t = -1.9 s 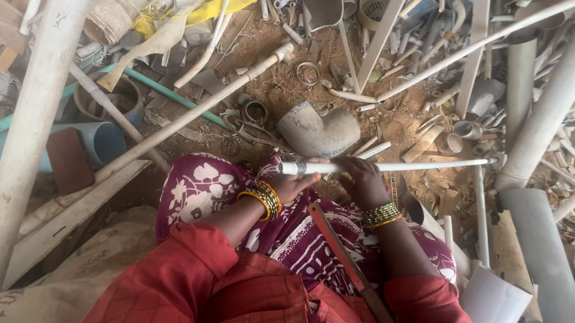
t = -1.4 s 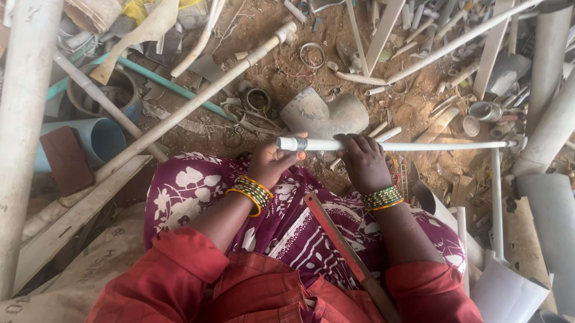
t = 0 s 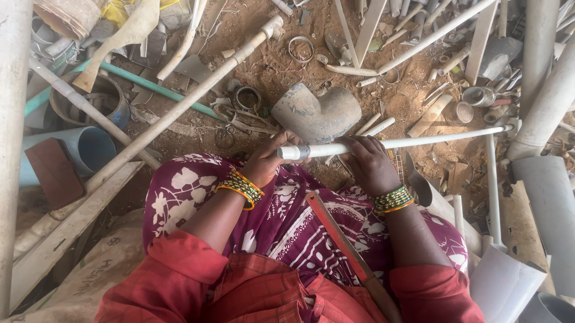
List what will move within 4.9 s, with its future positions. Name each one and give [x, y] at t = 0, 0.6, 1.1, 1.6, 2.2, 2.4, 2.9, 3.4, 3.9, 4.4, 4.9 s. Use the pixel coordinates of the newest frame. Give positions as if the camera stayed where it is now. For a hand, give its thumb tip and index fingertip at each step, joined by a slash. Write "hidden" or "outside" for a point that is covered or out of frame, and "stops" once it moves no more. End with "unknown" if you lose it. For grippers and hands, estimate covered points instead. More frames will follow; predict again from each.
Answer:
thin white PVC pipe with round junction box: [395, 144] [396, 145] [397, 143] [394, 147] [402, 146] [406, 147] [410, 147] stops
strip of dark grey tape: [305, 152] [303, 154] [298, 151] [291, 157] hidden hidden hidden hidden [286, 159] [289, 152] [297, 151]
left hand: [292, 151]/[296, 149] [293, 159]/[301, 146] [288, 155]/[291, 156] [286, 175]/[294, 169] [300, 170]/[301, 163] [297, 160]/[300, 155] [296, 169]/[308, 154] [294, 168]/[298, 162] [278, 137]/[279, 136] [261, 139]/[261, 134] [282, 159]/[297, 132]
right hand: [342, 157]/[341, 139] [341, 157]/[338, 141] [339, 155]/[336, 138] [335, 158]/[327, 141] [332, 158]/[328, 142] [332, 161]/[326, 144] [331, 162]/[326, 145] [331, 161]/[326, 145] [330, 160]/[325, 145] [332, 156]/[329, 142] [337, 156]/[332, 140]

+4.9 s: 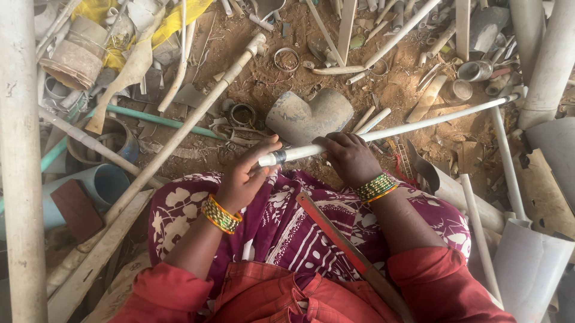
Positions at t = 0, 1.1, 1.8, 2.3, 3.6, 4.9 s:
strip of dark grey tape: [279, 156] [279, 156] [279, 153] hidden [271, 146] [276, 142]
left hand: [268, 165]/[276, 138] [272, 168]/[270, 160] [236, 156]/[231, 138] [281, 167]/[289, 161] [273, 132]/[274, 129] [274, 165]/[273, 158]

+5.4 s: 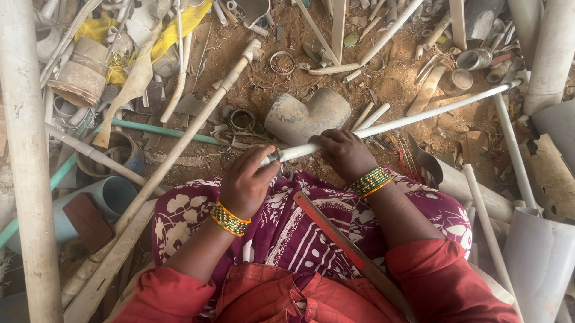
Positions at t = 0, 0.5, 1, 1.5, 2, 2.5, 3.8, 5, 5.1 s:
thin white PVC pipe with round junction box: [390, 126] [394, 125] [394, 126] [392, 137] [387, 136] [386, 133] [390, 126] [385, 130] [390, 130]
strip of dark grey tape: [275, 157] [271, 153] [268, 150] [267, 159] [269, 171] hidden hidden hidden hidden
left hand: [275, 169]/[275, 166] [276, 161]/[277, 157] [255, 140]/[257, 135] [254, 148]/[255, 141] [227, 160]/[233, 157] [272, 178]/[274, 156] [248, 166]/[241, 177] [145, 134]/[137, 118] [142, 131]/[130, 122]
right hand: [316, 154]/[311, 140] [318, 150]/[314, 136] [317, 152]/[313, 137] [317, 159]/[311, 147] [317, 164]/[312, 149] [318, 164]/[314, 147] [326, 149]/[322, 138] [326, 158]/[321, 141] [332, 157]/[324, 141]

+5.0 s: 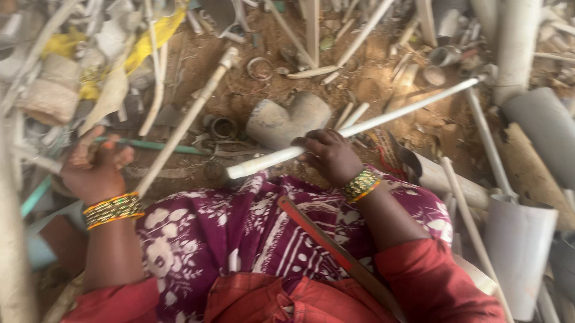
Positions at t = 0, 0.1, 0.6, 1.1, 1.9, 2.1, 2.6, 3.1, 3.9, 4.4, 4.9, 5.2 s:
thin white PVC pipe with round junction box: [358, 128] [363, 129] [345, 136] [332, 140] [530, 93] [543, 82] [507, 95] [403, 149] [322, 154] [326, 140] [324, 144] [323, 150]
left hand: [112, 144]/[102, 127] [108, 140]/[95, 132] [256, 195]/[254, 169] [225, 188]/[219, 168] [271, 196]/[275, 183] [274, 195]/[279, 184] [272, 195]/[277, 184] [225, 160]/[238, 153] [270, 160]/[288, 149] [243, 162]/[251, 144] [241, 165]/[247, 153] [242, 172]/[246, 161]
right hand: [302, 159]/[296, 142] [308, 158]/[299, 142] [299, 165]/[292, 151] [333, 140]/[328, 125] outside outside outside outside [393, 142]/[382, 138] [400, 133]/[408, 119] [396, 143]/[405, 123] [393, 147]/[401, 133]

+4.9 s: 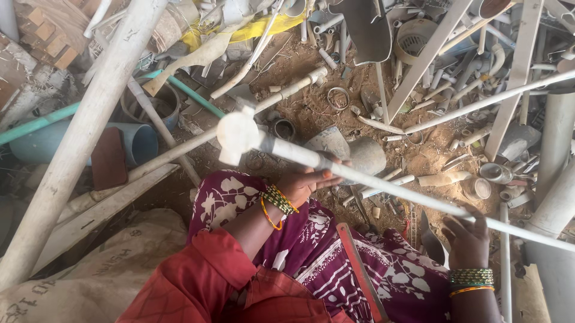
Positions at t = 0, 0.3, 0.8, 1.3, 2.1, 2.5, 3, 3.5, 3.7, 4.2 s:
thin white PVC pipe with round junction box: [395, 190] [390, 195] [382, 191] [386, 193] [396, 191] [402, 182] [395, 190] [396, 193] [407, 173] [403, 188]
left hand: [330, 173]/[336, 165] [332, 181]/[337, 172] [329, 167]/[331, 159] [310, 153]/[307, 143] [291, 138]/[295, 114] [308, 126]/[315, 108] [310, 126]/[314, 119] [298, 130]/[300, 124] [294, 129]/[298, 126] [298, 133]/[303, 132]
right hand: [449, 221]/[465, 207] [440, 222]/[452, 213] [425, 221]/[432, 209] [429, 219]/[438, 212] [421, 220]/[415, 203] [428, 216]/[431, 197] [418, 221]/[422, 202] [413, 216]/[418, 202] [425, 210]/[432, 193] [416, 207]/[411, 188]

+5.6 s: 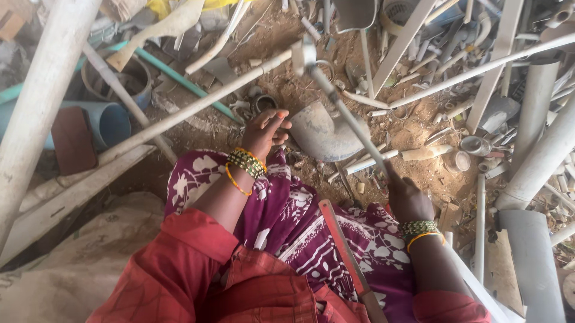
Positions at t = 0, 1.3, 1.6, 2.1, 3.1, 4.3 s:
thin white PVC pipe with round junction box: [382, 164] [363, 181] [366, 184] [369, 186] [376, 182] [396, 180]
left hand: [279, 117]/[285, 117] [256, 110]/[256, 100] [251, 106]/[250, 94] [249, 105]/[250, 98] [249, 109]/[254, 107] [254, 112]/[257, 107]
right hand: [387, 185]/[385, 168] [371, 200]/[365, 174] [372, 198]/[368, 176] [378, 200]/[373, 180] [385, 194]/[386, 179] [399, 190]/[402, 178]

